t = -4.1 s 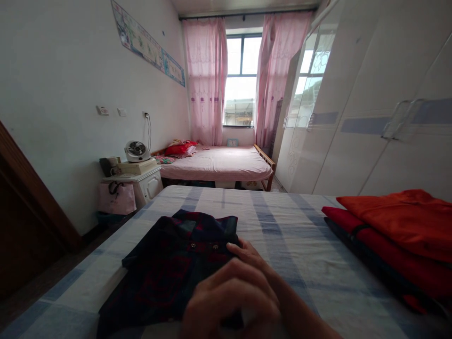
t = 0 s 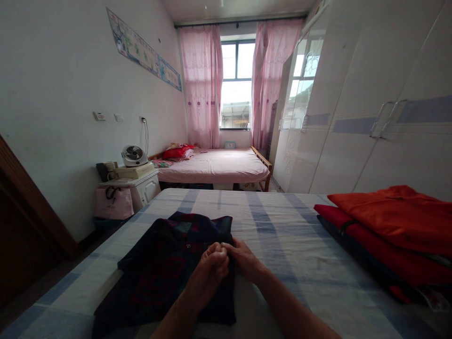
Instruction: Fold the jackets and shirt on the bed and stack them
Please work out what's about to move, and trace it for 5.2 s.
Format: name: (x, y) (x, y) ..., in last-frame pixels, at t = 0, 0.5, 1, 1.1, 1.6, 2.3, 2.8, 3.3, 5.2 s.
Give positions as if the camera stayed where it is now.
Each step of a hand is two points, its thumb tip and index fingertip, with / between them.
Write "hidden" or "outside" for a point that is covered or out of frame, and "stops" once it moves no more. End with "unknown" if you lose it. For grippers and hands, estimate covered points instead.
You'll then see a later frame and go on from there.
dark navy and red plaid shirt: (175, 264) (175, 264) (175, 264) (175, 265) (175, 264) (175, 264) (175, 265) (175, 265) (245, 266)
left hand: (224, 254)/(217, 256) (225, 254)/(217, 257) (225, 253)/(216, 257) (225, 253)/(216, 257) (225, 254)/(216, 258) (225, 253)/(216, 257) (225, 252)/(215, 257) (224, 252)/(216, 255) outside/(298, 322)
right hand: (223, 245)/(220, 245) (222, 244)/(222, 246) (222, 244)/(221, 246) (222, 245)/(221, 246) (222, 245)/(221, 246) (222, 245)/(221, 245) (222, 245)/(221, 246) (222, 244)/(220, 245) (299, 244)/(291, 231)

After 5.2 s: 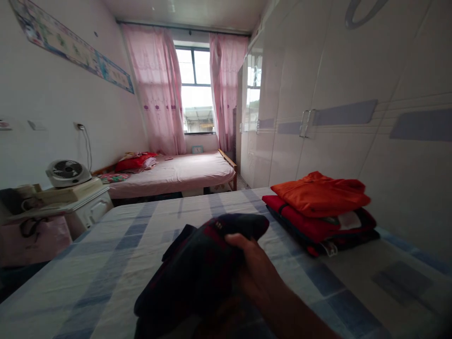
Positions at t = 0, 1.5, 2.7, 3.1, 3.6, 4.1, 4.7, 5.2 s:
dark navy and red plaid shirt: (198, 268) (324, 197) stops
left hand: (240, 319)/(244, 302) (224, 266)/(233, 266) (212, 262)/(213, 249) stops
right hand: (228, 234)/(228, 224) (242, 237)/(236, 235) stops

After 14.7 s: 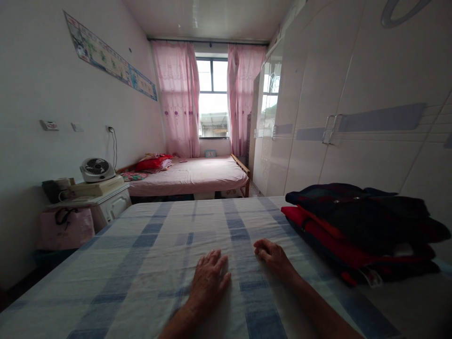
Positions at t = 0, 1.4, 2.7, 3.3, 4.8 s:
dark navy and red plaid shirt: (360, 212) (364, 210) (300, 228) (247, 263) hidden
left hand: (227, 274)/(227, 258) (226, 272)/(226, 258) (227, 261)/(228, 243) (222, 254)/(219, 258) unknown
right hand: (261, 251)/(254, 248) (335, 190)/(341, 179) (263, 235)/(270, 247) (286, 234)/(282, 233) (288, 243)/(283, 241)

